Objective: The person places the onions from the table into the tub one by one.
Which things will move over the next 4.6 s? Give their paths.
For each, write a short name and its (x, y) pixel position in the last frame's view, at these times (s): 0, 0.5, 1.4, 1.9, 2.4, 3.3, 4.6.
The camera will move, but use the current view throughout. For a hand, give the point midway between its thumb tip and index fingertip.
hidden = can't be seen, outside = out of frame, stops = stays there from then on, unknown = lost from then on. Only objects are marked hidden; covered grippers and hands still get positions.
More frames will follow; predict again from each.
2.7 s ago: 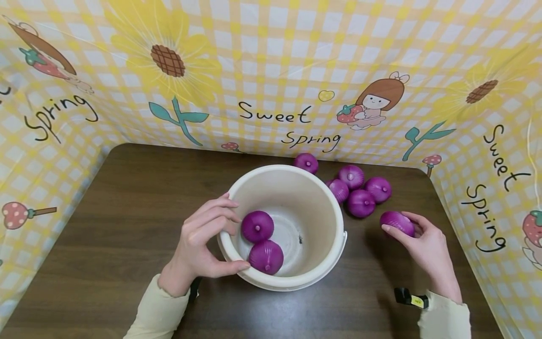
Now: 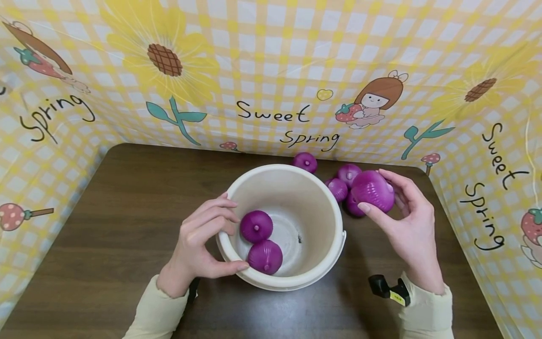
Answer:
purple onion: (372, 192) (361, 191) (323, 204) (311, 212) (290, 225) stops
right hand: (360, 187) (347, 187) (309, 204) (298, 211) (301, 208) (328, 197) (387, 180)

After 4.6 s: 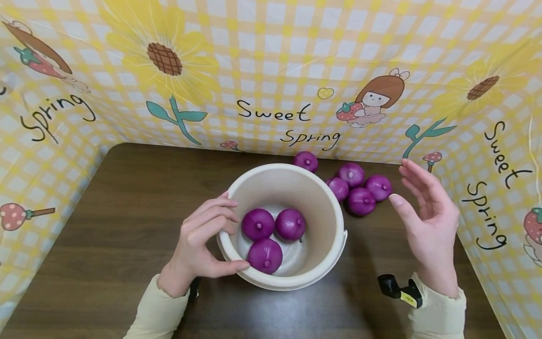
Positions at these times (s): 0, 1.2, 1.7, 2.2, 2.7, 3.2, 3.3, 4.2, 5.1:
right hand: (389, 180) (384, 180) (375, 184) (366, 187) (359, 191) (356, 193) (355, 194) (351, 198) (348, 200)

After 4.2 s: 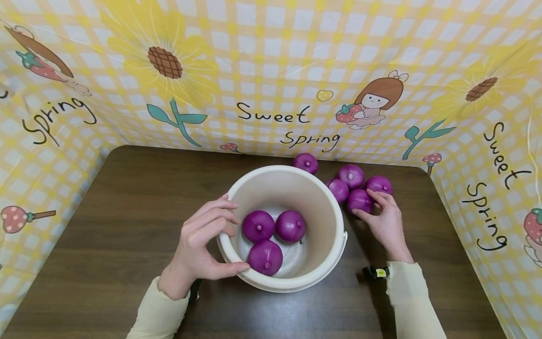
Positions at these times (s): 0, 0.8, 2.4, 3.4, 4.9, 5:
purple onion: (360, 202) (359, 203) (366, 200) (370, 192) (372, 185) (372, 185)
right hand: (351, 200) (348, 201) (357, 197) (361, 191) (364, 185) (364, 185)

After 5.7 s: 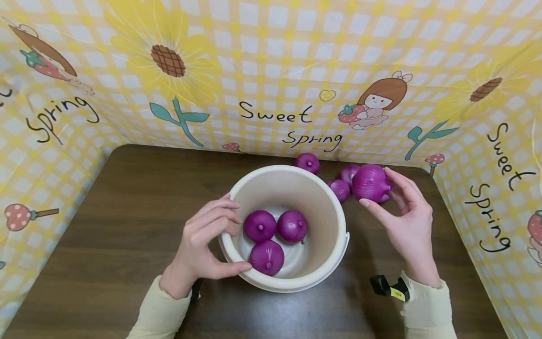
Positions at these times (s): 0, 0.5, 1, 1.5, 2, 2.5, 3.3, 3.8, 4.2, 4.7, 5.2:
purple onion: (371, 184) (370, 184) (369, 184) (363, 186) (357, 189) (350, 192) (335, 203) (327, 212) (324, 216) (319, 224) (298, 248)
right hand: (363, 185) (363, 185) (363, 187) (357, 189) (351, 193) (343, 195) (331, 206) (322, 215) (319, 219) (317, 222) (319, 218)

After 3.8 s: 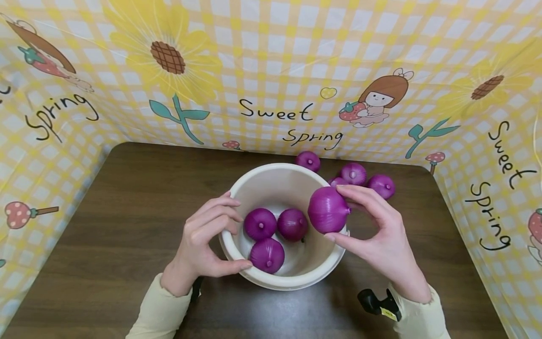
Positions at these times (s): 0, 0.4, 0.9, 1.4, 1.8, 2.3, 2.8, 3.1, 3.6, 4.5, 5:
purple onion: (328, 210) (325, 215) (320, 222) (298, 246) stops
right hand: (322, 213) (319, 217) (317, 221) (320, 216) (325, 210) (338, 200) (352, 185) (354, 179) (344, 180) (338, 187) (336, 190)

